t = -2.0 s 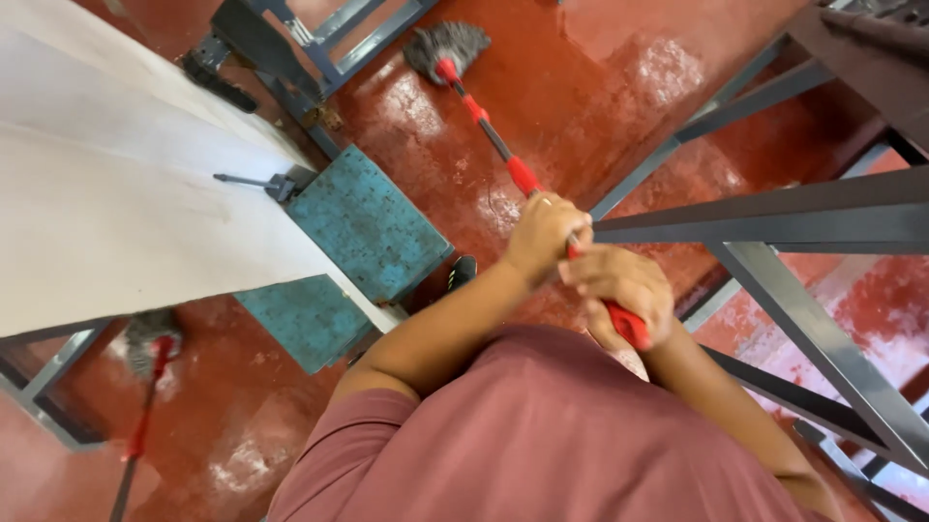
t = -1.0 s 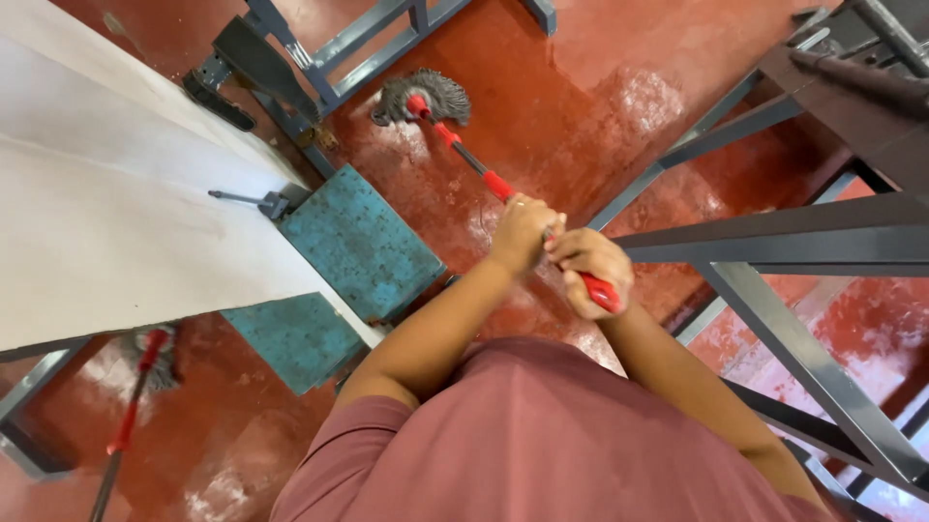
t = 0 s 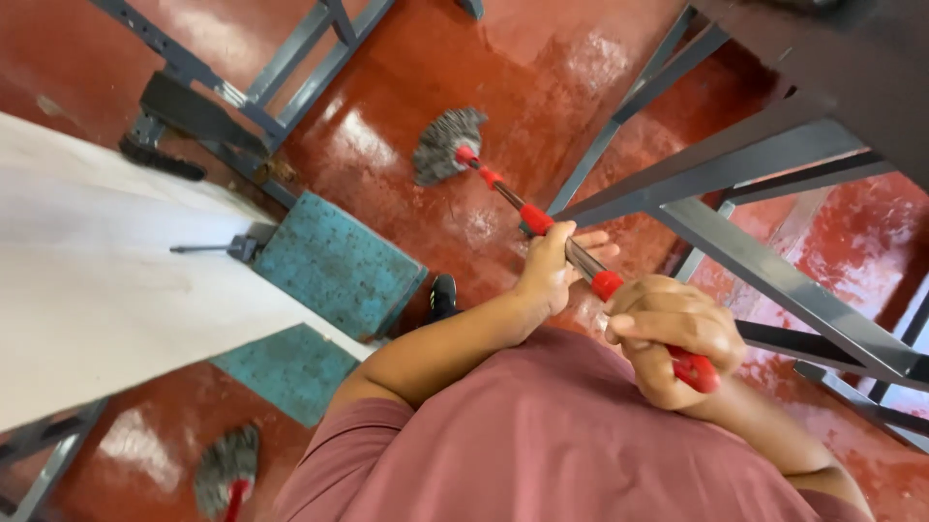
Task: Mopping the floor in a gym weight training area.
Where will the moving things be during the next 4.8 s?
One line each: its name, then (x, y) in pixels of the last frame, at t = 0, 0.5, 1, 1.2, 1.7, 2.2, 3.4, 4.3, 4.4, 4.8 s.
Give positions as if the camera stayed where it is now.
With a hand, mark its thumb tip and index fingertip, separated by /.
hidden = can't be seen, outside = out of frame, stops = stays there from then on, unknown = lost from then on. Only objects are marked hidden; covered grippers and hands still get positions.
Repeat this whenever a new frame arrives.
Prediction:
red-handled string mop: (536, 219) (542, 139) (550, 92) (523, 119) (519, 89) (519, 115) (541, 129) (563, 137) (564, 133) (559, 153)
left hand: (569, 216)/(581, 227) (551, 147)/(551, 163) (530, 207)/(515, 170) (537, 179)/(545, 170) (515, 176)/(518, 183) (518, 210)/(517, 214) (533, 211)/(523, 215) (544, 210)/(531, 221) (545, 204)/(540, 213) (544, 232)/(533, 245)
right hand: (639, 322)/(617, 317) (549, 223)/(540, 215) (544, 194)/(542, 188) (508, 231)/(498, 237) (479, 161)/(477, 165) (461, 214)/(444, 199) (465, 204)/(468, 189) (486, 202)/(491, 200) (493, 197)/(496, 188) (486, 242)/(481, 231)

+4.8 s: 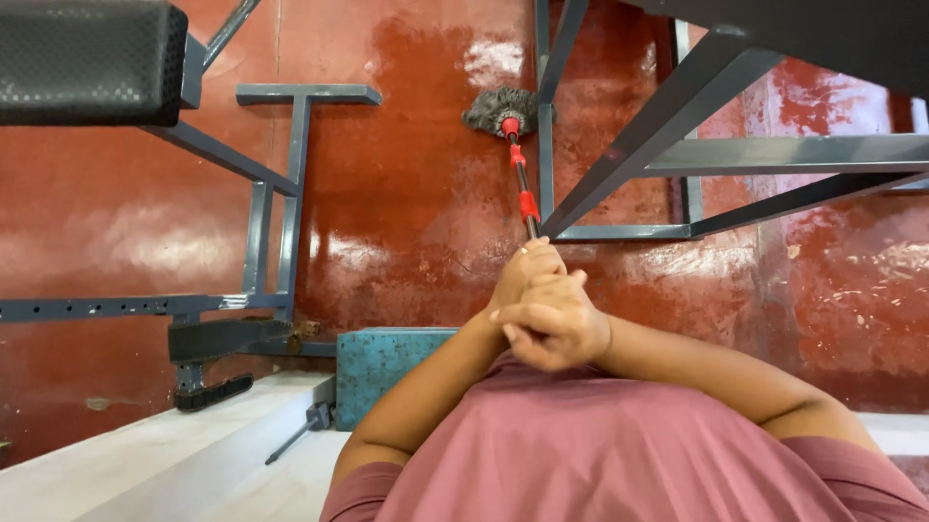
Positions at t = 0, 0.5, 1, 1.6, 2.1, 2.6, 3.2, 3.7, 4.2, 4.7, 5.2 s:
red-handled string mop: (528, 206) (515, 173) (517, 212) (661, 157) (686, 153) (742, 215) outside (876, 210) outside outside outside
left hand: (554, 287)/(548, 290) (554, 247)/(532, 251) (545, 278)/(542, 281) (692, 188)/(686, 205) (730, 173)/(714, 174) (752, 227)/(741, 215) (912, 274)/(906, 272) (908, 198)/(896, 208) outside outside outside
right hand: (507, 322)/(497, 313) (487, 286)/(486, 280) (494, 326)/(472, 324) (762, 236)/(746, 265) (882, 201)/(874, 236) outside/(906, 323) outside outside outside outside outside

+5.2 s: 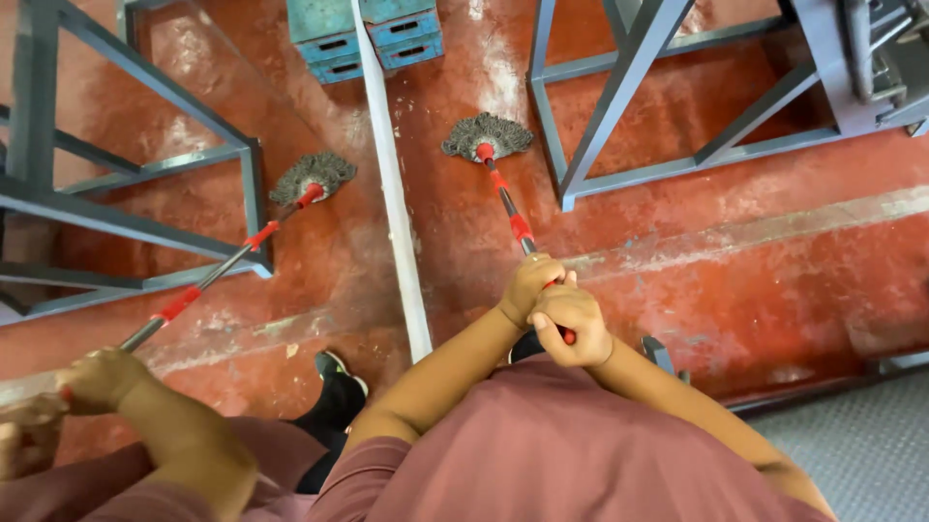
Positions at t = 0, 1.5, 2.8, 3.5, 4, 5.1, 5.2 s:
red-handled string mop: (520, 228) (553, 348) (555, 343) (552, 298) (583, 360) (525, 262) (524, 260)
left hand: (567, 276)/(560, 283) (606, 377)/(595, 384) (603, 402)/(600, 408) (587, 361)/(577, 360) (629, 402)/(594, 406) (532, 335)/(538, 295) (529, 338)/(533, 298)
right hand: (540, 313)/(537, 327) (599, 447)/(586, 453) (579, 479)/(573, 487) (576, 419)/(562, 416) (604, 494)/(609, 492) (537, 355)/(539, 334) (533, 359)/(536, 339)

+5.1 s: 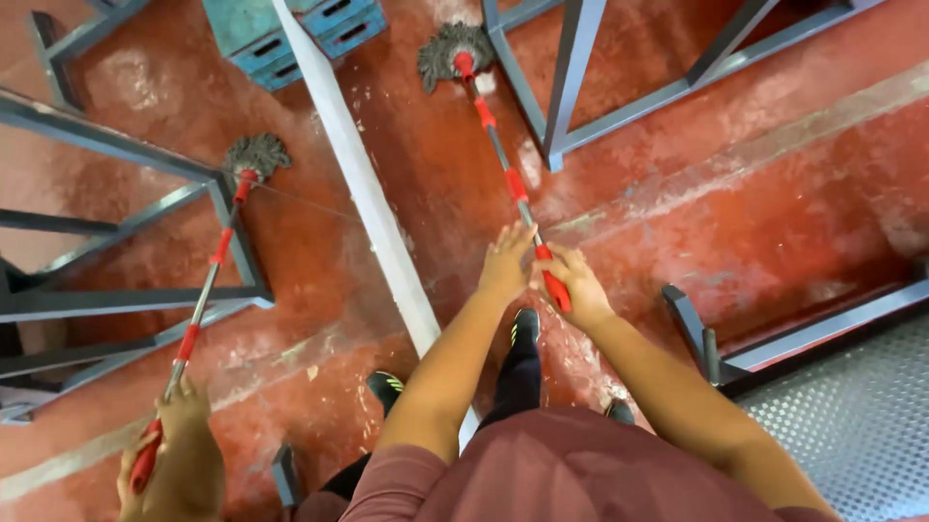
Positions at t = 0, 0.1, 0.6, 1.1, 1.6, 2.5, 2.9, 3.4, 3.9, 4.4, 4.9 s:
red-handled string mop: (515, 184) (513, 183) (539, 222) (586, 307) (641, 296) (757, 394) (826, 498) outside outside outside outside
left hand: (534, 265)/(537, 222) (532, 269)/(533, 226) (571, 307)/(570, 257) (637, 402)/(638, 355) (641, 381)/(650, 336) (731, 459)/(708, 414) outside/(764, 497) outside/(866, 518) (813, 391)/(866, 377) (821, 377)/(834, 364) outside
right hand: (535, 283)/(535, 261) (530, 287)/(532, 266) (571, 329)/(573, 303) (659, 446)/(664, 451) (677, 418)/(672, 428) outside outside outside outside/(904, 457) outside outside

